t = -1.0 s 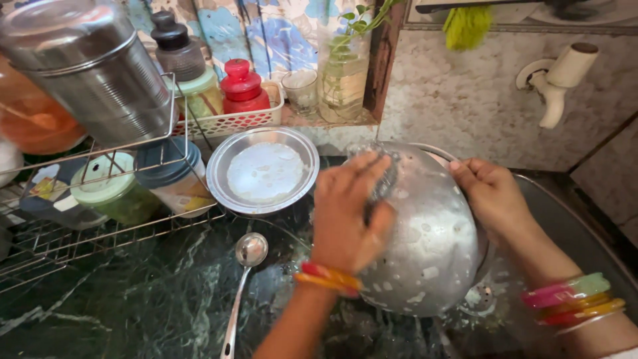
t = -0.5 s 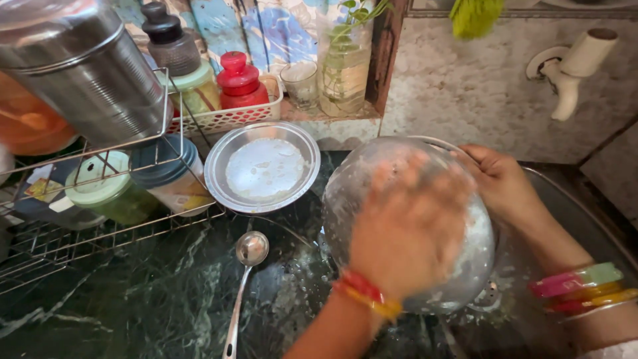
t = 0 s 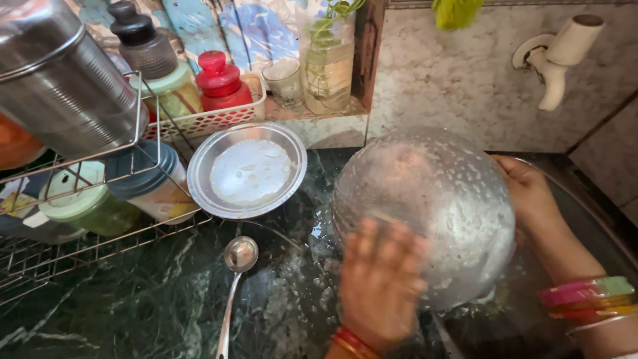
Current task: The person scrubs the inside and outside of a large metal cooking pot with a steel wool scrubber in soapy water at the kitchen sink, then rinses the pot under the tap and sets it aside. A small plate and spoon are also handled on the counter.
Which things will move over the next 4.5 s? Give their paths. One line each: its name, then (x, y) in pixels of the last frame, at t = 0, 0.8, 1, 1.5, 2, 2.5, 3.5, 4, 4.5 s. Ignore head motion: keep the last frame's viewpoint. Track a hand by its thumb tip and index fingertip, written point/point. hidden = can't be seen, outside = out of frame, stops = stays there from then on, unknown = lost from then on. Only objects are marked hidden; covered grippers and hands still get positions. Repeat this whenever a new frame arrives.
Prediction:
large metal cooking pot: (424, 217) (504, 218) (520, 238) (485, 245) (467, 243) (465, 238) (471, 235) stops
small round steel plate: (247, 171) (247, 171) (247, 171) (247, 171) (247, 171) (247, 171) (246, 174) (334, 175) (347, 173)
left hand: (419, 272)/(421, 234) (398, 197)/(396, 201) (435, 187)/(426, 189) (436, 157)/(436, 162) (388, 181)/(390, 184) (294, 210)/(282, 218) (242, 207)/(221, 201) (316, 207)/(302, 197) (314, 193)/(280, 192)
right hand: (486, 164)/(471, 162) (592, 191)/(562, 204) (554, 220)/(539, 221) (455, 266)/(460, 241) (450, 287)/(441, 260) (443, 272)/(436, 259) (289, 187)/(290, 176) (367, 199)/(370, 185) (412, 208)/(417, 186)

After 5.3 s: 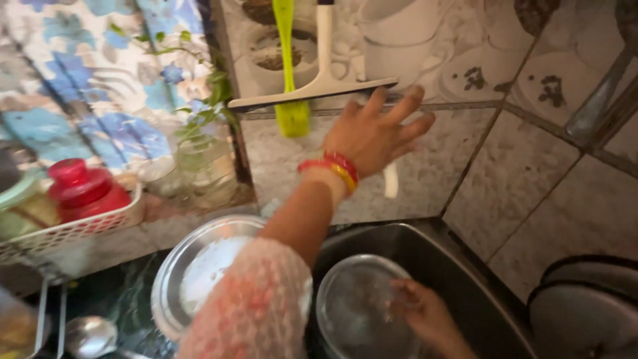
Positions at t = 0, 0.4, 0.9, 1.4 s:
left hand: (412, 148)/(421, 119) (402, 147)/(391, 133) (408, 139)/(390, 133) (388, 137)/(394, 132)
right hand: (394, 303)/(392, 284) (373, 267)/(369, 257) (375, 223)/(365, 227) (386, 197)/(376, 193)

